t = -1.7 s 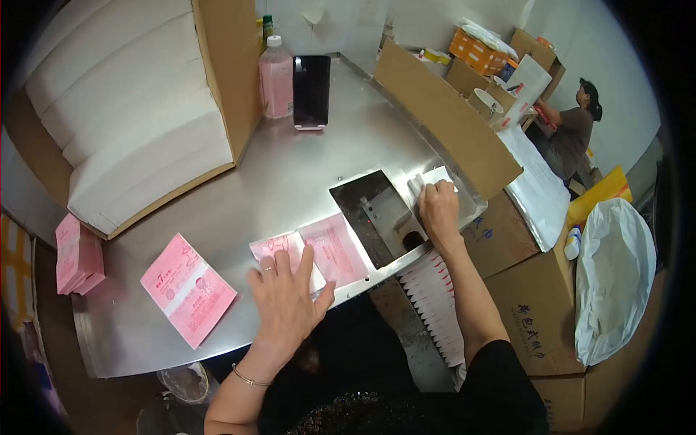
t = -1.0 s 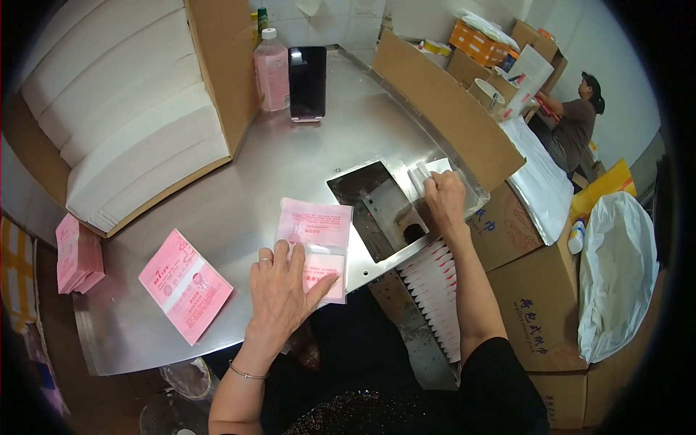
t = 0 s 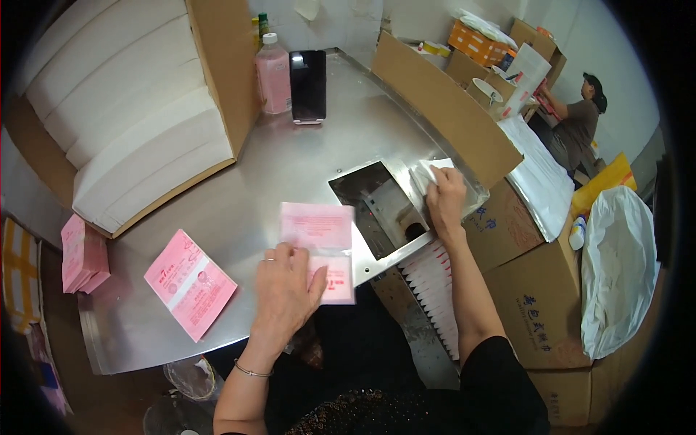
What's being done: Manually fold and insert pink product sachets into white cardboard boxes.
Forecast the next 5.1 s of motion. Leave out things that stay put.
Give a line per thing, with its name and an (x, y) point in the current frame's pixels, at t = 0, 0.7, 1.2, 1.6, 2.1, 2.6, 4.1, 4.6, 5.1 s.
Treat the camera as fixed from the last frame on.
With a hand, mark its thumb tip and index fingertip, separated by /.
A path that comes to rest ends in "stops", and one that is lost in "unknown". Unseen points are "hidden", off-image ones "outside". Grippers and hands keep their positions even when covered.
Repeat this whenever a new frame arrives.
pink tissue wrapper: (318, 252) (308, 225) (358, 211) (401, 216) (401, 216) hidden hidden hidden hidden
pink tissue wrapper: hidden hidden hidden (186, 270) (156, 267) (268, 262) (281, 270) (272, 276) (272, 276)
left hand: (323, 273)/(301, 253) (315, 280)/(308, 250) (307, 309)/(308, 282) (199, 307)/(185, 285) (173, 300)/(173, 293) (273, 285)/(272, 278) (307, 288)/(280, 262) (120, 217)/(89, 218) (111, 212)/(86, 204)
right hand: (432, 184)/(430, 169) (311, 225)/(306, 213) (362, 210)/(363, 210) (417, 186)/(429, 174) (413, 186)/(417, 190) (420, 183)/(419, 188) (254, 179)/(242, 149) (218, 146)/(237, 115) (204, 153)/(218, 120)

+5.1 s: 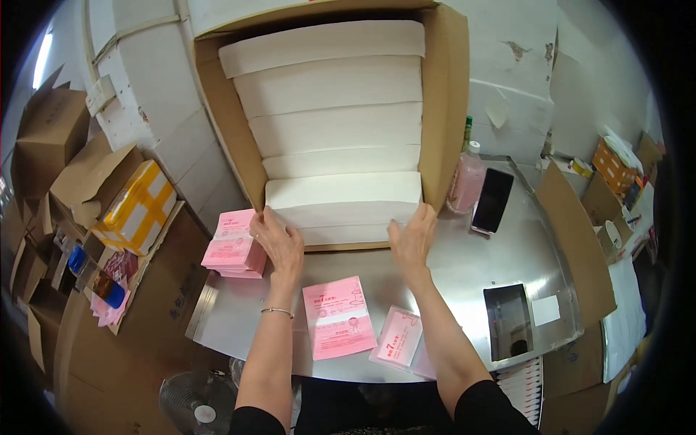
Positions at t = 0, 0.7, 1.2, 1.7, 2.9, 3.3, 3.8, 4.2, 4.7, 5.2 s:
thin pile of white tissues: (546, 310) (546, 310) (546, 310) (546, 310) (546, 310) (546, 310) (546, 310) (546, 310) (579, 270) (568, 331)
long block of white tissues: (343, 199) (346, 216) (450, 257) (448, 253) (431, 264) (428, 268) hidden hidden hidden hidden
stack of white tissues: hidden hidden hidden hidden (559, 265) (559, 265) (559, 265) (559, 265) (559, 265) (560, 313)
stack of white tissues: hidden hidden hidden hidden hidden (517, 249) (534, 251) (534, 251) (534, 251) (554, 283)
stack of white tissues: hidden hidden hidden hidden hidden hidden (449, 258) (502, 246) (502, 246) (543, 260)
stack of white tissues: hidden hidden hidden hidden hidden hidden (413, 256) (430, 274) (484, 247) (534, 239)
left hand: (287, 228)/(265, 209) (300, 250)/(271, 226) (389, 274)/(364, 248) (399, 283)/(374, 244) (389, 271)/(362, 239) (406, 274)/(379, 247) (426, 269)/(384, 240) (418, 287)/(408, 244) (474, 242)/(473, 248) (531, 234)/(521, 231)
right hand: (396, 224)/(418, 203) (405, 235)/(426, 212) (510, 264)/(529, 245) (487, 273)/(509, 245) (511, 292)/(517, 259) (506, 278)/(518, 260) (440, 284)/(451, 264) (493, 287)/(505, 262) (570, 276)/(565, 276) (557, 337)/(551, 334)

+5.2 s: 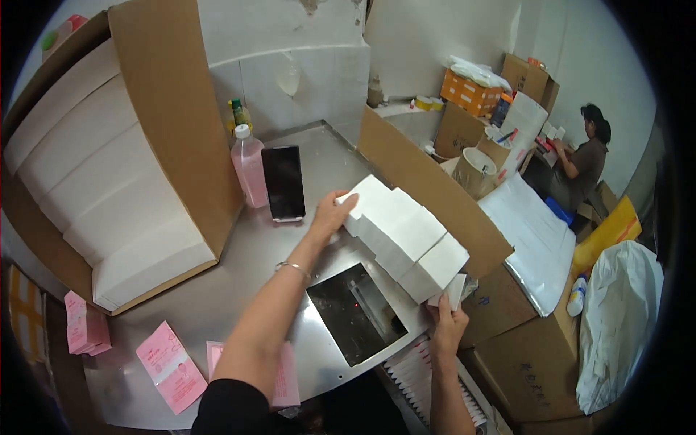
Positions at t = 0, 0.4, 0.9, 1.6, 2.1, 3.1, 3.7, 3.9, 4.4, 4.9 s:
pink tissue wrapper: (277, 375) (277, 375) (256, 364) (278, 357) (292, 363) (301, 345) (368, 319) (368, 319) hidden hidden
pink tissue wrapper: hidden hidden hidden hidden hidden hidden (172, 362) (168, 357) (306, 356) (283, 358)
thin pile of white tissues: (452, 290) (493, 250) (438, 247) hidden hidden hidden hidden hidden hidden hidden
stack of white tissues: (437, 268) (424, 262) stops
stack of white tissues: (362, 202) (365, 189) stops
left hand: (358, 197)/(351, 195) (329, 314)/(331, 297) (269, 373)/(254, 357) (295, 374)/(265, 360) (314, 380)/(285, 360) (308, 386)/(296, 351) (177, 387)/(171, 377) (183, 386)/(179, 376) (306, 383)/(299, 363) (290, 374)/(279, 348)
right hand: (444, 295)/(436, 292) (476, 271)/(484, 254) (440, 265)/(435, 250) (427, 261)/(430, 254) (420, 257)/(428, 257) (312, 365)/(305, 353) (414, 269)/(420, 262) (422, 259)/(429, 259) (364, 327)/(358, 313) (365, 321)/(366, 309)

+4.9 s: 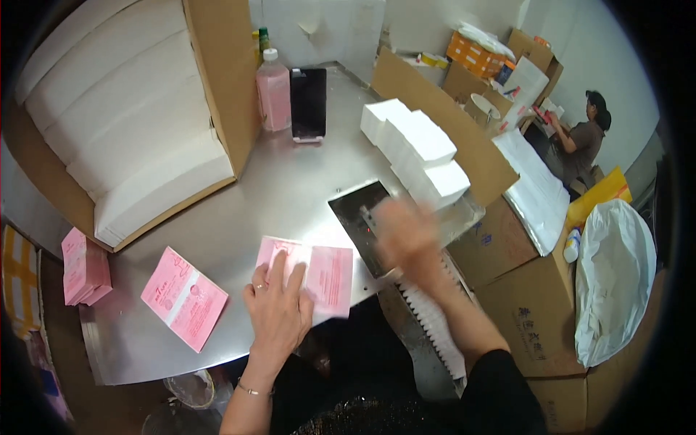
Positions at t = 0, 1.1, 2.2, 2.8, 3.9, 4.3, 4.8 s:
pink tissue wrapper: (304, 275) (319, 243) (407, 254) hidden hidden hidden hidden
pink tissue wrapper: hidden hidden (325, 268) (331, 264) (328, 265) (370, 221) (399, 230)
left hand: (309, 295)/(300, 265) (329, 300)/(322, 253) (325, 299)/(329, 282) (324, 304)/(314, 268) (321, 304)/(312, 270) (310, 320)/(318, 298) (206, 315)/(201, 300)
right hand: (389, 233)/(390, 220) (325, 256)/(321, 241) (437, 188)/(440, 179) (344, 306)/(332, 288) (367, 275)/(359, 255) (369, 232)/(370, 232) (436, 193)/(439, 193)

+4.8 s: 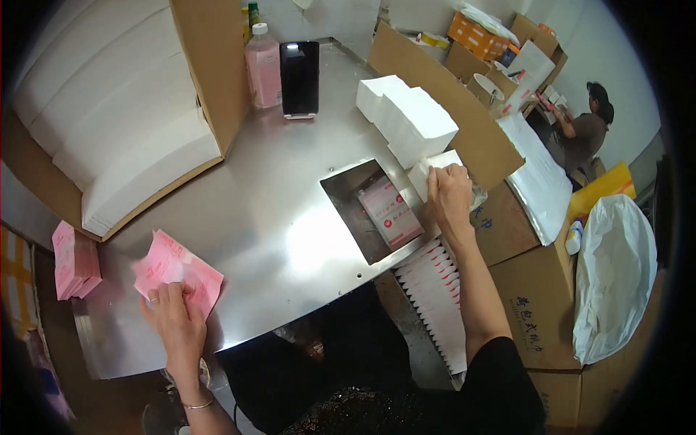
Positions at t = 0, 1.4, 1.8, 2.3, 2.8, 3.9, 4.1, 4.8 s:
pink tissue wrapper: (172, 274) (327, 255) (323, 220) (385, 216) (385, 216) hidden hidden hidden
pink tissue wrapper: hidden hidden hidden (177, 274) (308, 256) (299, 257) (309, 252) (324, 254)
left hand: (191, 307)/(185, 292) (322, 287)/(308, 259) (312, 290)/(304, 240) (181, 310)/(175, 296) (302, 288)/(309, 267) (311, 281)/(293, 250) (320, 275)/(293, 249) (318, 283)/(312, 257)
right hand: (429, 175)/(432, 175) (411, 202)/(409, 182) (321, 229)/(322, 219) (425, 184)/(429, 181) (434, 178)/(435, 171) (413, 193)/(420, 180) (430, 184)/(433, 183) (438, 186)/(431, 170)

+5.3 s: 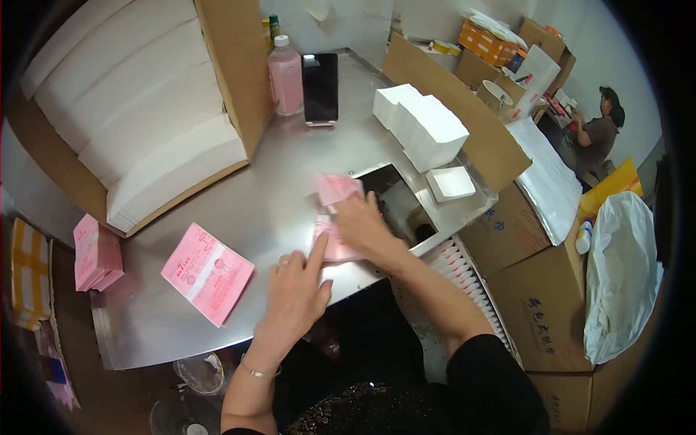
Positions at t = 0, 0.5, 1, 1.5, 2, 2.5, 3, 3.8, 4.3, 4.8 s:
pink tissue wrapper: (339, 215) (397, 215) hidden hidden hidden hidden hidden hidden hidden hidden
pink tissue wrapper: hidden (206, 268) (339, 253) (308, 254) (332, 247) (332, 220) (399, 217) hidden hidden hidden
pink tissue wrapper: hidden hidden hidden hidden hidden hidden (218, 250) (215, 253) (320, 246) (321, 224)
thin pile of pink wrappers: (208, 274) (208, 274) (208, 274) (208, 274) (208, 274) (208, 274) (219, 251) (217, 259) stops
stack of white tissues: (450, 183) (450, 183) (450, 183) (450, 183) (450, 183) (450, 183) (444, 180) (439, 118) hidden hidden
left hand: (317, 288)/(315, 244) (206, 301)/(197, 283) (333, 292)/(329, 260) (320, 275)/(307, 241) (333, 279)/(323, 253) (329, 285)/(323, 239) (231, 283)/(220, 255) (221, 275)/(219, 269) (326, 275)/(325, 264) (346, 275)/(315, 232)
right hand: (336, 226)/(331, 211) (438, 188)/(444, 187) (385, 250)/(379, 233) (404, 212)/(405, 202) (449, 192)/(449, 183) (336, 224)/(333, 213) (420, 205)/(427, 199) (426, 142)/(431, 141) (434, 139)/(434, 126) (328, 258)/(321, 246)

